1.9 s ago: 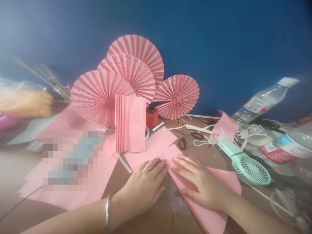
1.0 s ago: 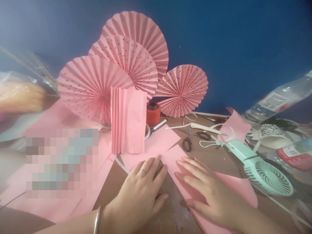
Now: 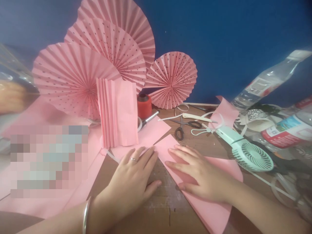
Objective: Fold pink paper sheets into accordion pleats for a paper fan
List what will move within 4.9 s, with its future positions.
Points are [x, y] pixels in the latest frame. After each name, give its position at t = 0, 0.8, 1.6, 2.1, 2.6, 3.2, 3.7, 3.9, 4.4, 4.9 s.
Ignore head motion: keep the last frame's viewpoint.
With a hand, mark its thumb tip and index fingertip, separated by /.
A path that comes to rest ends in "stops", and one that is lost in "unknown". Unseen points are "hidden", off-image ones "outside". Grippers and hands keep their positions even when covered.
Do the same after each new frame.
pink paper sheet: [200, 179] [200, 180] [200, 180] [200, 179] [199, 180] [200, 180] [201, 181] [201, 180] [203, 182] [205, 186]
left hand: [158, 179]/[160, 154] [159, 182]/[159, 155] [156, 170]/[153, 147] [156, 172]/[160, 155] [148, 182]/[168, 167] [152, 191]/[176, 178] [159, 199]/[182, 184] [162, 205]/[185, 190] [171, 223]/[198, 206] [174, 206]/[196, 199]

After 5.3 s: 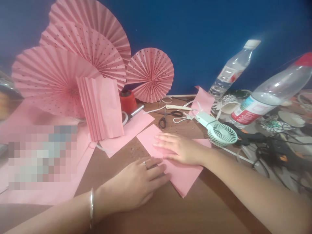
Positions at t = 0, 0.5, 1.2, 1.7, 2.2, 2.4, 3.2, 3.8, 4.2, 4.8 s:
left hand: [154, 185]/[172, 177] [148, 186]/[168, 179] [151, 200]/[175, 191] [157, 207]/[181, 202] [146, 162]/[154, 161] [145, 163]/[150, 164] unknown
right hand: [164, 158]/[153, 145] [162, 159]/[152, 144] [162, 159]/[152, 145] [163, 160]/[152, 146] [163, 161]/[153, 144] [165, 160]/[155, 151] unknown

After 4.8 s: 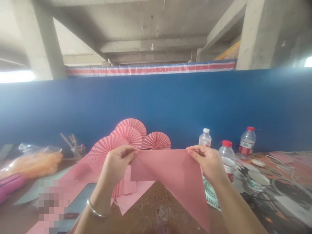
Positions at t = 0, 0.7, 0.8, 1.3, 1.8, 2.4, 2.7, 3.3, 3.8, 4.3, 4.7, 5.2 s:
pink paper sheet: [175, 172] [158, 158] [158, 159] [163, 177] [168, 183] [164, 193] [166, 199] [141, 182] [156, 193] [159, 191] [157, 187] [148, 183]
left hand: [135, 152]/[135, 150] [144, 147]/[149, 148] [145, 149]/[148, 149] [143, 156]/[144, 151] [143, 152]/[141, 148] [164, 168]/[168, 167] [167, 172]/[172, 170] [125, 150]/[127, 148] [164, 170]/[169, 168] [163, 172]/[169, 173] [158, 168]/[163, 166] [141, 157]/[144, 155]
right hand: [188, 149]/[188, 150] [169, 162]/[173, 155] [171, 160]/[174, 157] [188, 149]/[188, 151] [189, 149]/[188, 153] [176, 168]/[171, 168] [177, 170]/[174, 172] [194, 161]/[193, 164] [173, 174]/[167, 174] [174, 176]/[170, 174] [174, 172]/[172, 172] [179, 169]/[175, 169]

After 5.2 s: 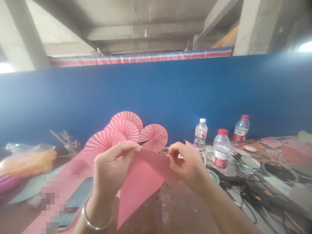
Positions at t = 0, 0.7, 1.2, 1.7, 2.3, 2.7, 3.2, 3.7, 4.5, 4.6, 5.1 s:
pink paper sheet: [144, 175] [131, 173] [158, 187] [141, 177] [159, 188] [143, 181] [161, 189] [148, 182] [148, 174] [152, 178] [161, 203]
left hand: [136, 150]/[138, 147] [122, 150]/[122, 146] [159, 168]/[167, 169] [135, 156]/[137, 155] [159, 171]/[168, 173] [143, 162]/[147, 161] [157, 169]/[164, 171] [134, 153]/[137, 152] [136, 153]/[141, 151] [139, 151]/[143, 149] [158, 163]/[164, 163]
right hand: [176, 160]/[171, 159] [190, 147]/[188, 147] [175, 171]/[171, 171] [179, 159]/[175, 159] [177, 173]/[172, 172] [177, 163]/[174, 164] [176, 171]/[171, 170] [181, 164]/[178, 166] [173, 155]/[167, 150] [175, 155]/[167, 157] [176, 167]/[172, 175]

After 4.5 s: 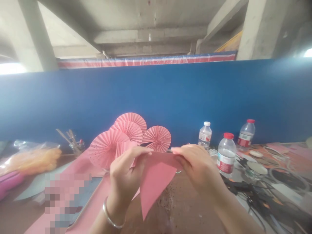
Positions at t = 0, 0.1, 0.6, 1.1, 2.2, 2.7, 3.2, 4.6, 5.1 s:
pink paper sheet: [157, 175] [161, 180] [169, 206] [170, 204] [171, 207] [170, 202] [173, 198] [162, 183] [150, 172]
left hand: [145, 154]/[149, 152] [147, 152]/[151, 150] [166, 164]/[172, 165] [152, 163]/[159, 168] [161, 169]/[171, 171] [154, 161]/[158, 166] [133, 155]/[137, 156] [144, 159]/[145, 165] [125, 151]/[123, 153]
right hand: [181, 157]/[174, 152] [183, 157]/[175, 159] [184, 170]/[179, 178] [177, 167]/[176, 178] [172, 172]/[176, 184] [176, 167]/[175, 178] [186, 163]/[183, 172] [197, 162]/[193, 167] [208, 145]/[206, 148]

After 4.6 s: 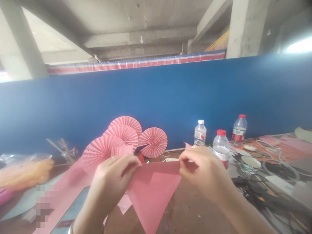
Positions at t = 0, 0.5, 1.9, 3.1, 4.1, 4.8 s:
pink paper sheet: [154, 189] [142, 178] [163, 193] [154, 229] [163, 232] [164, 230]
left hand: [135, 165]/[136, 171] [115, 158]/[114, 160] [141, 156]/[127, 135] [144, 190]/[148, 185] [166, 200]/[166, 185] [165, 195]/[167, 182]
right hand: [188, 163]/[185, 169] [200, 144]/[198, 147] [160, 166]/[160, 163] [184, 200]/[187, 199] [182, 180]/[184, 185] [183, 181]/[185, 187]

